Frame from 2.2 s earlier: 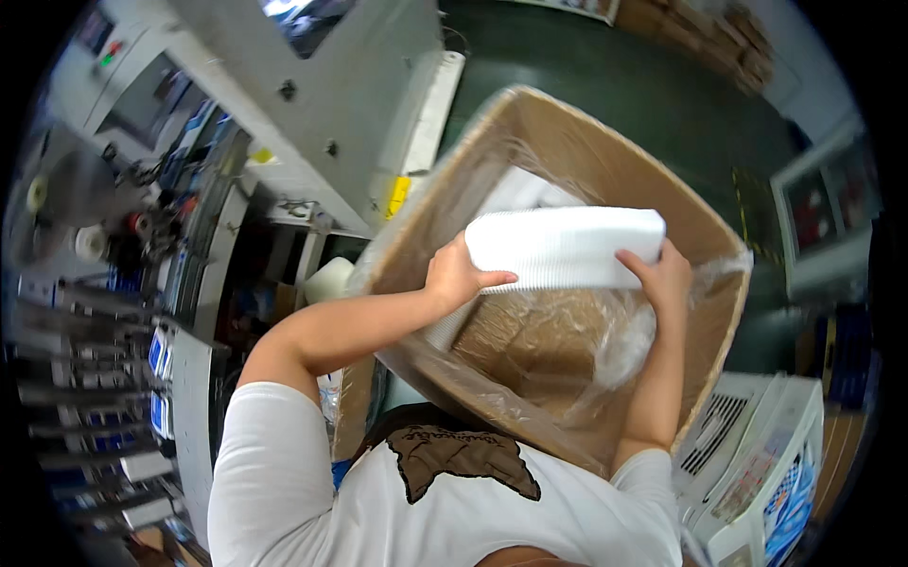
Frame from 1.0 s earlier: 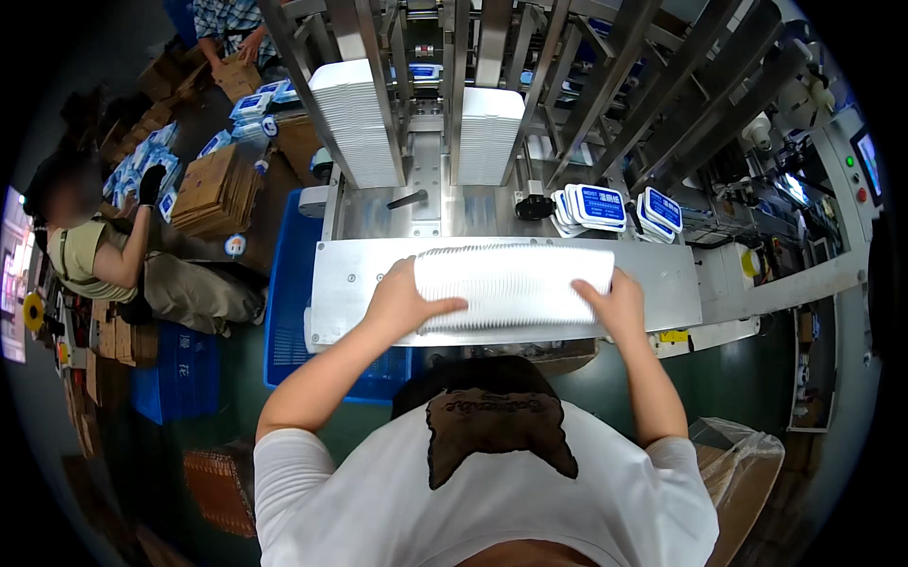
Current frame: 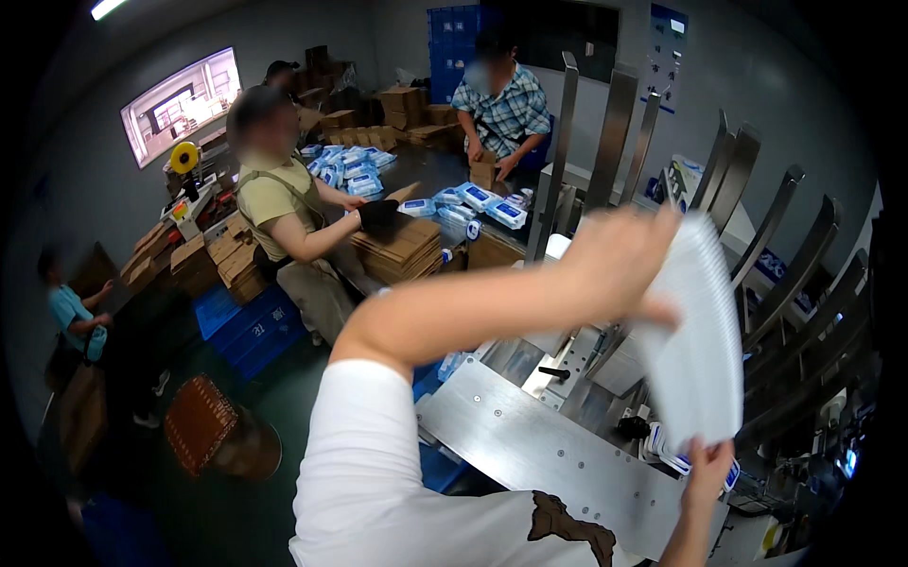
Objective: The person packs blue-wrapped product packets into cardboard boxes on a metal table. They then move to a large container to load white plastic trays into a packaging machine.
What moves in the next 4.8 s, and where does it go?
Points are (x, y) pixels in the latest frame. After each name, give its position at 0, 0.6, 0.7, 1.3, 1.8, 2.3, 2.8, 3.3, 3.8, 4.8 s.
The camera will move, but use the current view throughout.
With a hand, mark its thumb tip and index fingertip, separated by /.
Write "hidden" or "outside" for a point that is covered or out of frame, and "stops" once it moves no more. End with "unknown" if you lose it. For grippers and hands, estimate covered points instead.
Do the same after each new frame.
long stack of white plastic trays: (692, 333) (765, 95) (754, 97) (742, 159) (678, 281) (650, 258) stops
right hand: (691, 443)/(709, 425) (771, 127)/(768, 122) (758, 137)/(756, 130) (726, 203)/(722, 198) (666, 340)/(651, 335) outside unknown

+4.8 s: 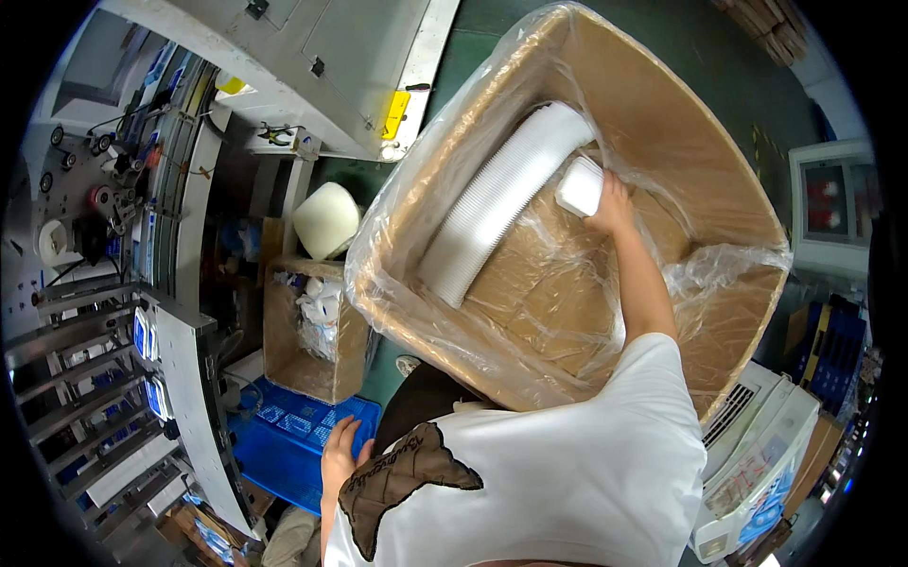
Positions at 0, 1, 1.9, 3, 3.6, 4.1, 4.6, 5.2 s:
short stack of white plastic trays: (579, 186) (212, 433) (226, 462) (231, 474) (255, 499) (127, 554) (150, 519) (150, 519)
left hand: (369, 443)/(356, 423) (235, 480)/(200, 453) (240, 492)/(199, 491) (232, 504)/(205, 497) (216, 511)/(219, 486) (235, 506)/(228, 508) stops
right hand: (588, 215)/(608, 169) (242, 481)/(179, 441) (238, 484)/(186, 462) (229, 504)/(191, 496) (223, 527)/(225, 547) unknown

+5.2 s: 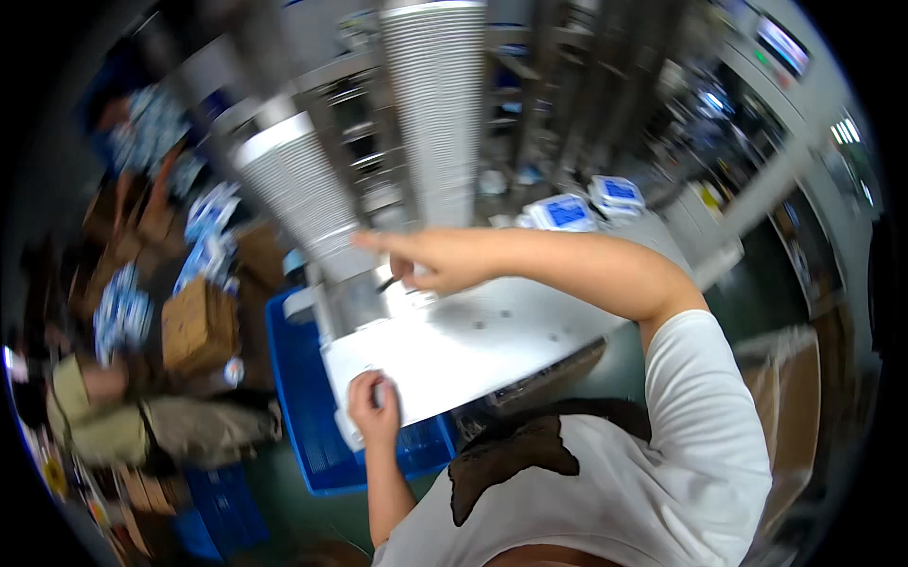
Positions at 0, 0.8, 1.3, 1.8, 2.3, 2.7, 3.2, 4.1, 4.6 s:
short stack of white plastic trays: hidden (722, 385) (717, 384) (714, 384) (717, 401) (712, 403) (714, 414) (793, 347) (531, 319)
right hand: (418, 277)/(364, 229) (734, 421)/(735, 412) (703, 402)/(721, 382) (700, 404)/(710, 376) (704, 421)/(720, 395) (701, 429)/(722, 399) (703, 440)/(723, 407) (800, 379)/(803, 330) (547, 370)/(541, 274)

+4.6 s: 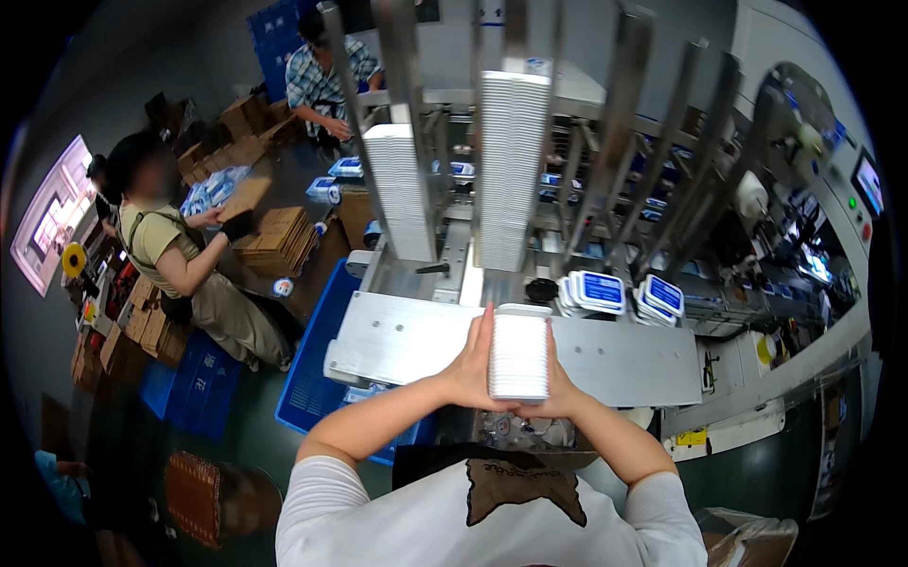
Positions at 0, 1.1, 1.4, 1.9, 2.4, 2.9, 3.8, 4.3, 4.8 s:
short stack of white plastic trays: (519, 354) (470, 333) outside (397, 105) (397, 105) hidden hidden hidden hidden
short stack of white plastic trays: (717, 554) (717, 554) (717, 554) (717, 554) (717, 554) (717, 554) (687, 545) (681, 549) (685, 555)
left hand: (514, 403)/(484, 303) (405, 327)/(400, 311) (406, 330)/(399, 314) (408, 333)/(404, 317) (405, 333)/(402, 320) (567, 443)/(573, 436) (624, 527)/(636, 523) (619, 527)/(630, 521) (614, 533)/(626, 529)
right hand: (512, 410)/(546, 322) (481, 363)/(455, 292) outside (408, 147)/(347, 92) (406, 197)/(383, 127) (783, 506)/(793, 499) (671, 552)/(681, 540) (661, 563)/(693, 552) outside/(699, 551)

